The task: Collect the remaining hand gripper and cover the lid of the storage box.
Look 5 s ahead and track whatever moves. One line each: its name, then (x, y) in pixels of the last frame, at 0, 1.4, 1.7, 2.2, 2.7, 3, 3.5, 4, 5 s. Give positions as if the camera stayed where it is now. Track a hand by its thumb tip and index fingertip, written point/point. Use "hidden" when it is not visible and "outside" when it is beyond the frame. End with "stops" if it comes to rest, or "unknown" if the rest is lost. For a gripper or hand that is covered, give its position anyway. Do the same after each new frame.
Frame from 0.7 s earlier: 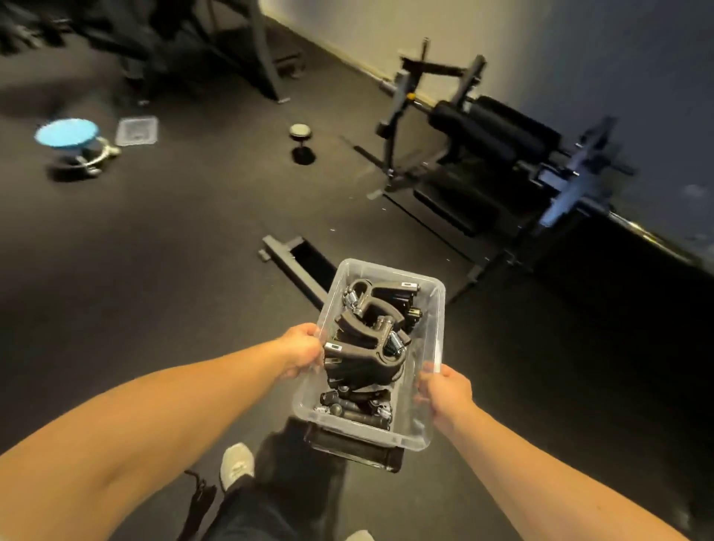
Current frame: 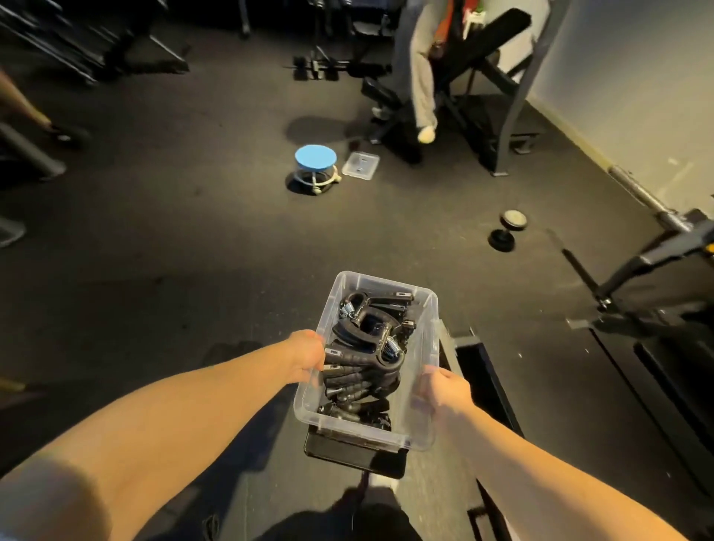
clear plastic storage box with hand grippers: (369, 358) (364, 108) (394, 115) (395, 163) (389, 198) (387, 197) (382, 200) stops
clear plastic lid with black handle: (360, 166) (360, 166) (360, 166) (360, 166) (360, 166) (360, 166) (363, 163) (363, 171) (400, 180)
left hand: (316, 371)/(330, 353) (339, 118)/(347, 116) (373, 120)/(381, 121) (382, 160)/(390, 164) (378, 198)/(385, 199) (383, 198)/(385, 199) (363, 168)/(363, 171) (349, 165)/(347, 165) (380, 161)/(384, 161)
right hand: (420, 382)/(412, 376) (385, 127)/(382, 127) (406, 137)/(404, 130) (399, 182)/(397, 180) (392, 220)/(392, 217) (400, 211)/(405, 217) (373, 176)/(374, 175) (362, 173)/(370, 175) (400, 178)/(401, 175)

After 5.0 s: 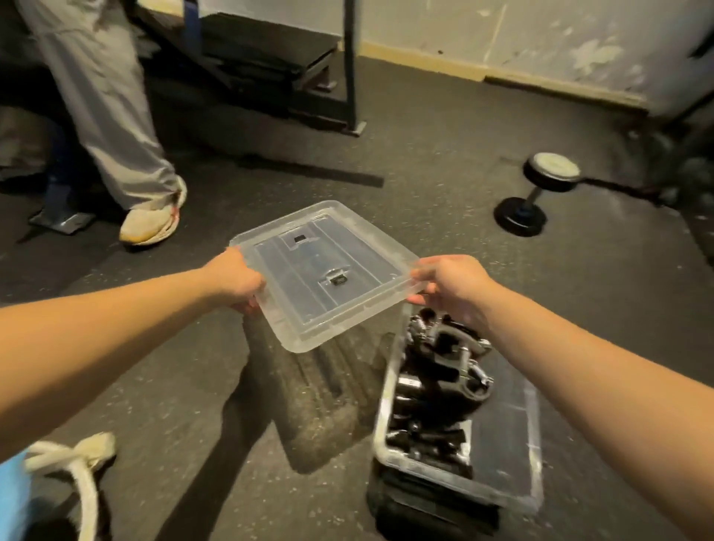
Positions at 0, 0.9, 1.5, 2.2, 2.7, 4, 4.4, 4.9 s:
clear plastic storage box with hand grippers: (457, 418) (457, 418) (457, 418) (457, 418) (485, 425) (477, 398) (480, 393) (483, 394)
clear plastic lid with black handle: (325, 271) (515, 233) (492, 316) (455, 380) (467, 388) (467, 363) stops
left hand: (259, 283)/(266, 270) (484, 231)/(466, 226) (455, 256)/(442, 281) (423, 336)/(411, 334) (429, 386)/(421, 387) (403, 315)/(385, 337) (409, 320)/(371, 321) (407, 318)/(381, 333)
right hand: (415, 282)/(411, 273) (616, 265)/(611, 252) (578, 318)/(577, 324) (533, 386)/(527, 390) (522, 353)/(518, 346) (570, 384)/(576, 395) (571, 384)/(568, 412) (574, 382)/(582, 404)

